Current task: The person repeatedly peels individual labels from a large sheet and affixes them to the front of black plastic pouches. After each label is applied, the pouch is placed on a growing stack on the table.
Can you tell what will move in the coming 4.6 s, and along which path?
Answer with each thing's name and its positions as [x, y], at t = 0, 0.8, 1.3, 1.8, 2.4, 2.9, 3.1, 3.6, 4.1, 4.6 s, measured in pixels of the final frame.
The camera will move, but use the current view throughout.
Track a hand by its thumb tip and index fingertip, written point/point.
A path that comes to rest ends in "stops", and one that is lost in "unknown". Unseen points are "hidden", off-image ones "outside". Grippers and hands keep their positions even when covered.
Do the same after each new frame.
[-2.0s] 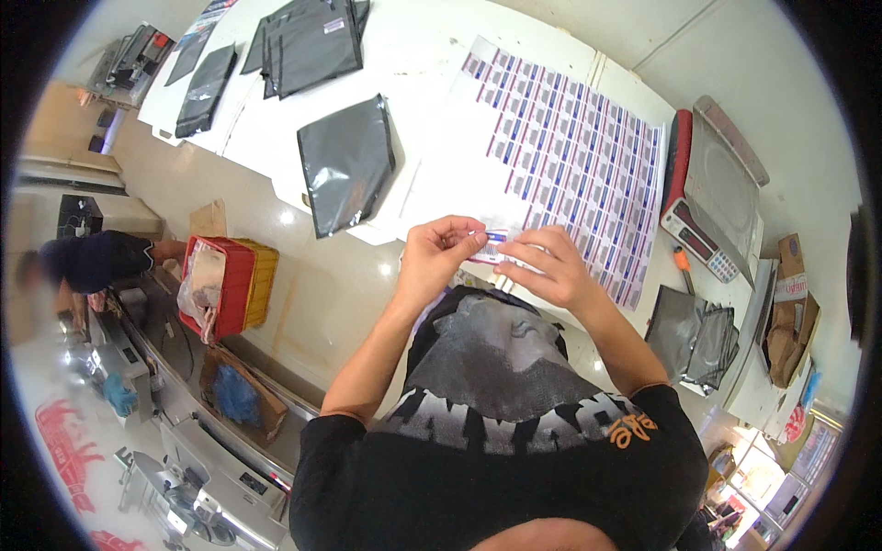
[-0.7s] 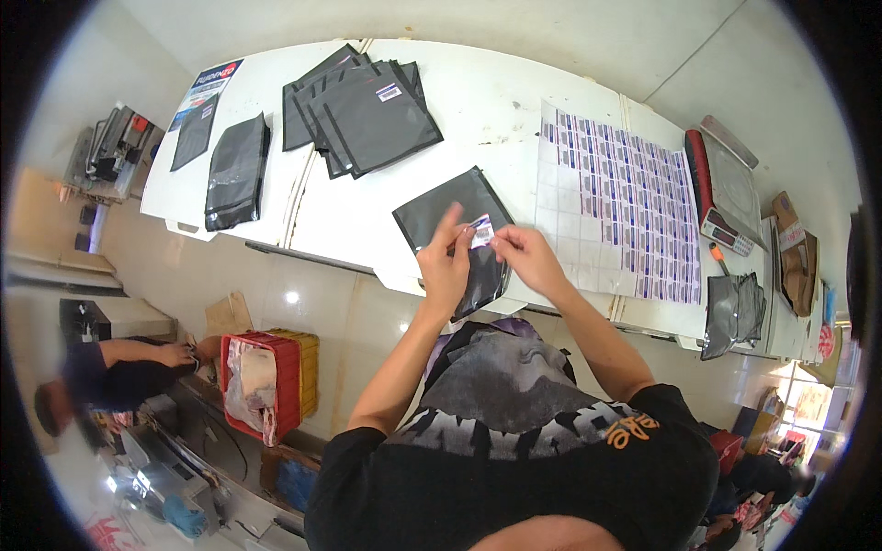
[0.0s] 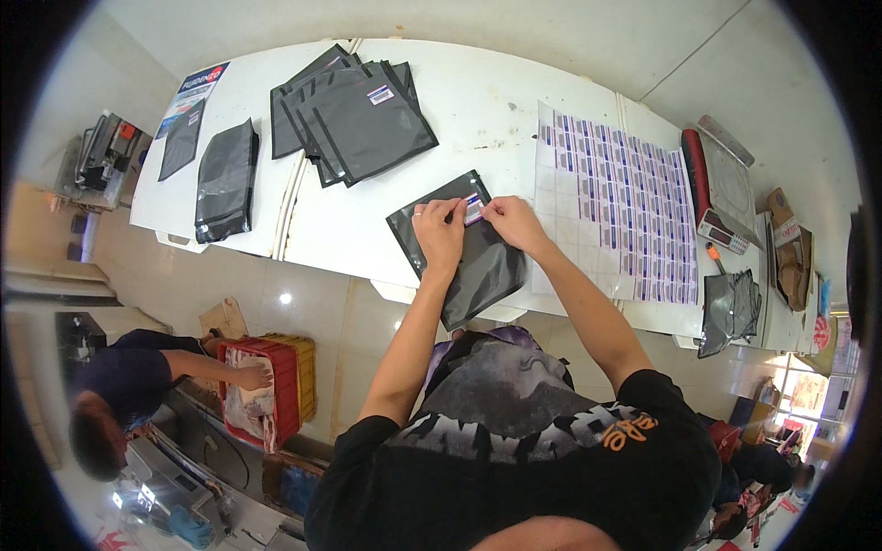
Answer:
black plastic pouch: [462, 251] [462, 251] [462, 251] [462, 251] [462, 251] [462, 251] [455, 248] [394, 165] [374, 117] [374, 117]
small white and purple label: [471, 208] [473, 207] [471, 207] [469, 207] [467, 207] [467, 207] [457, 208] [398, 122] [379, 87] [379, 87]
left hand: [464, 204]/[459, 202] [464, 204]/[458, 201] [459, 213]/[460, 201] [463, 223]/[454, 205] [461, 222]/[455, 202] [458, 221]/[436, 197] [423, 219]/[405, 203] [361, 136]/[356, 120] [253, 156]/[250, 154] [237, 204]/[232, 204]
right hand: [484, 210]/[489, 216] [479, 209]/[492, 214] [480, 210]/[470, 192] [484, 209]/[474, 192] [482, 200]/[479, 179] [482, 199]/[482, 178] [487, 202]/[486, 179] [491, 202]/[491, 172] [490, 206]/[490, 174] [495, 210]/[490, 189]

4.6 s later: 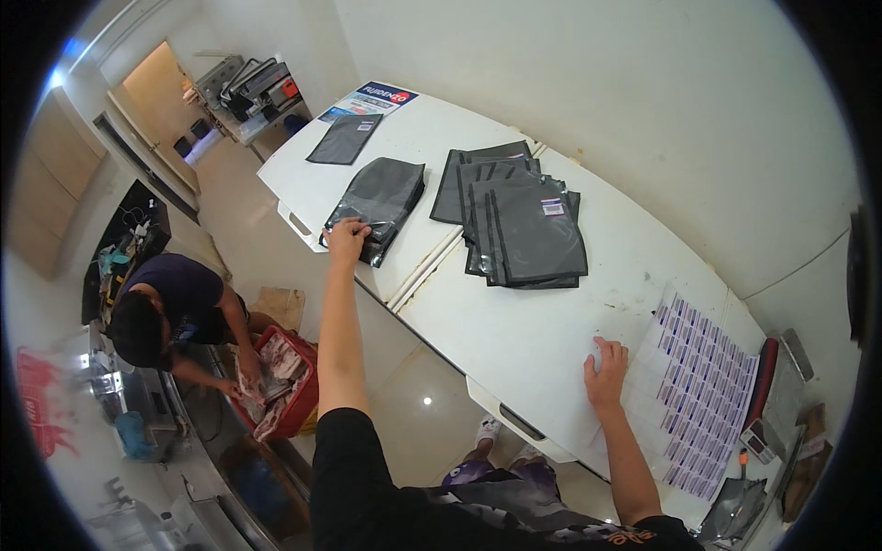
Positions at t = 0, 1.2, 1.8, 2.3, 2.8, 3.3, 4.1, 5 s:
black plastic pouch: [376, 207] [376, 207] [376, 207] [376, 207] [370, 209] [511, 338] [544, 387] [544, 387]
left hand: [370, 230]/[365, 226] [441, 223]/[436, 217] [425, 219]/[418, 213] [317, 224]/[322, 213] [342, 217]/[339, 212] [519, 382]/[526, 377] [579, 463]/[579, 443] [655, 445]/[650, 439]
right hand: [592, 360]/[597, 340] [571, 343]/[577, 332] [572, 342]/[578, 331] [564, 342]/[566, 324] [587, 353]/[589, 338] [594, 357]/[597, 343] outside [662, 452]/[668, 441]

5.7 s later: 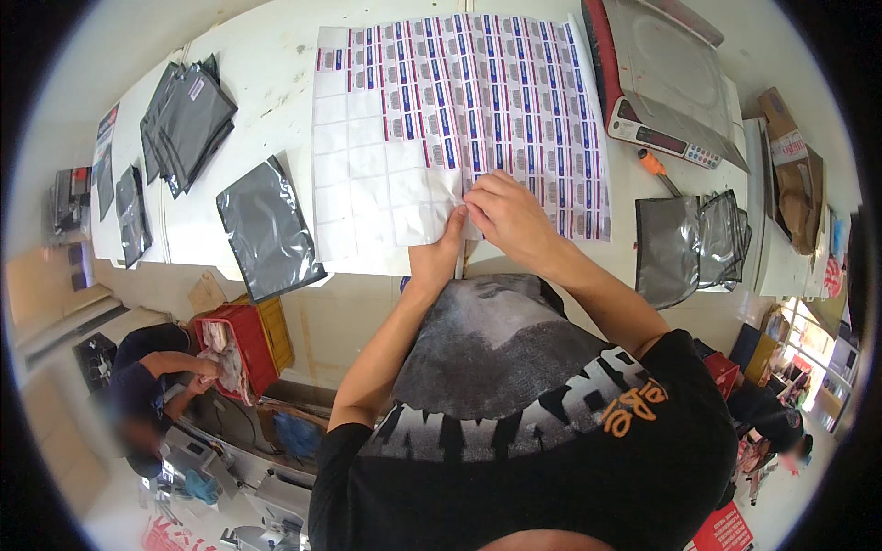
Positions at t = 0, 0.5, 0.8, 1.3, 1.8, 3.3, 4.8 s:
small white and purple label: hidden hidden hidden hidden hidden [489, 179] [444, 212]
left hand: [461, 210]/[451, 196] [460, 212]/[450, 199] [463, 214]/[454, 202] [458, 217]/[453, 207] [457, 220]/[450, 210] [436, 207]/[432, 202] [423, 217]/[440, 208]
right hand: [473, 213]/[471, 203] [475, 209]/[472, 200] [475, 214]/[473, 206] [471, 217]/[469, 209] [471, 216]/[468, 209] [491, 180]/[496, 182] [461, 235]/[462, 227]

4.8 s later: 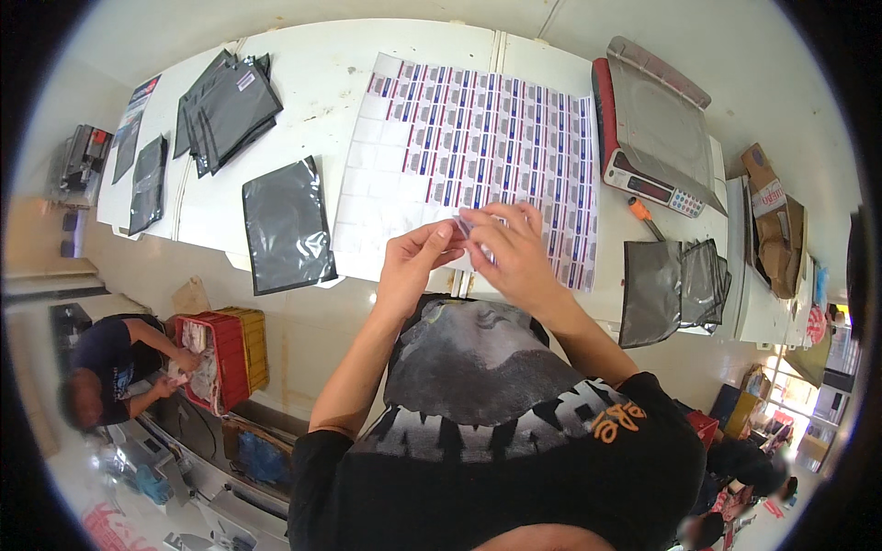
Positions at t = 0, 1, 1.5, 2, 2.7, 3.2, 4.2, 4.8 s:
small white and purple label: [462, 226] [355, 246] [330, 256] [306, 251] [287, 237] [297, 229] [328, 192] [329, 190]
left hand: [443, 227]/[456, 225] [344, 257]/[348, 243] [322, 257]/[329, 249] [303, 241]/[307, 235] [284, 231]/[290, 204] [291, 221]/[292, 209] [324, 182]/[323, 168] [325, 180]/[325, 167]
right hand: [474, 248]/[476, 240] [347, 251]/[349, 226] [339, 256]/[342, 243] [317, 258]/[321, 244] [297, 245]/[299, 242] [306, 238]/[310, 234] [341, 199]/[350, 192] [339, 198]/[350, 190]

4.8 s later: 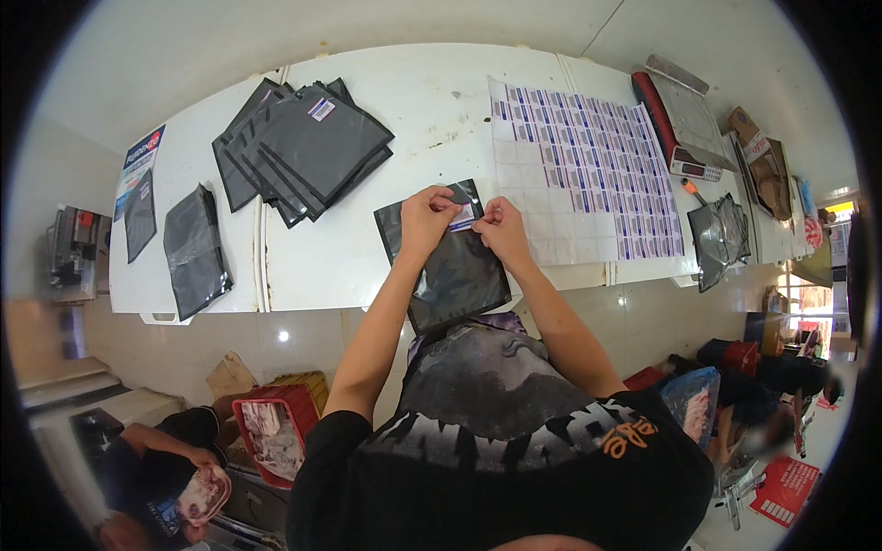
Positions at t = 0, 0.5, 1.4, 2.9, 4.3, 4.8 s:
small white and purple label: [462, 218] [463, 216] [457, 199] [467, 242] [459, 214] [459, 215]
left hand: [459, 208]/[451, 195] [457, 204]/[452, 191] [421, 211]/[418, 189] [456, 237]/[451, 228] [448, 208]/[440, 206] [446, 209]/[440, 204]
right hand: [473, 224]/[486, 215] [475, 220]/[479, 211] [459, 221]/[454, 213] [486, 244]/[482, 230] [465, 215]/[471, 224] [464, 217]/[474, 218]

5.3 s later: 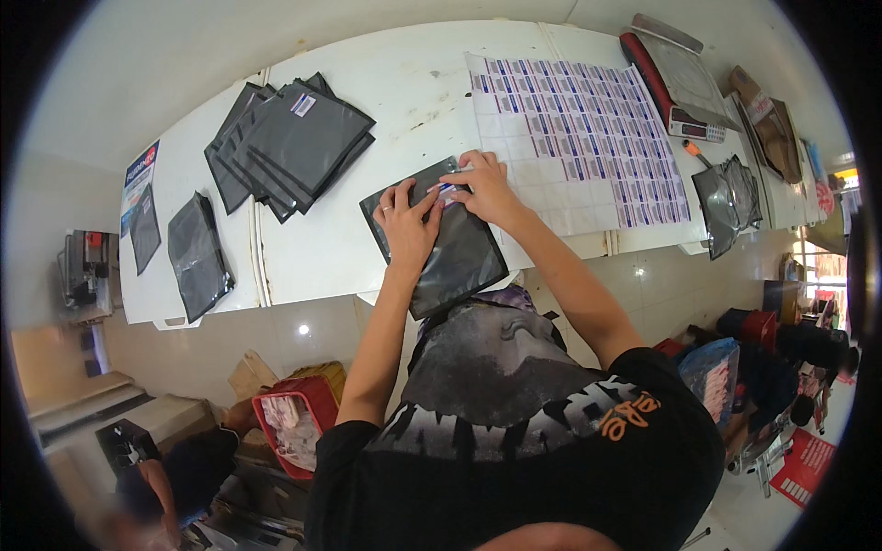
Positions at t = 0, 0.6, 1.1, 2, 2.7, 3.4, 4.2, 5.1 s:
black plastic pouch: [441, 238] [441, 238] [441, 238] [441, 238] [438, 239] [364, 149] [307, 143] [307, 143]
small white and purple label: [445, 191] [444, 194] [444, 193] [444, 193] [438, 194] [387, 106] [299, 111] [299, 111]
left hand: [440, 205]/[436, 191] [438, 205]/[430, 191] [433, 203]/[428, 188] [423, 205]/[404, 184] [381, 226]/[373, 206] [330, 145]/[290, 120] [209, 291]/[199, 284] [244, 239]/[240, 231]
right hand: [455, 196]/[445, 181] [456, 199]/[441, 189] [459, 193]/[446, 176] [448, 200]/[434, 165] [455, 263]/[451, 253] [483, 262]/[473, 253] [473, 271]/[463, 262] [461, 265]/[451, 259]

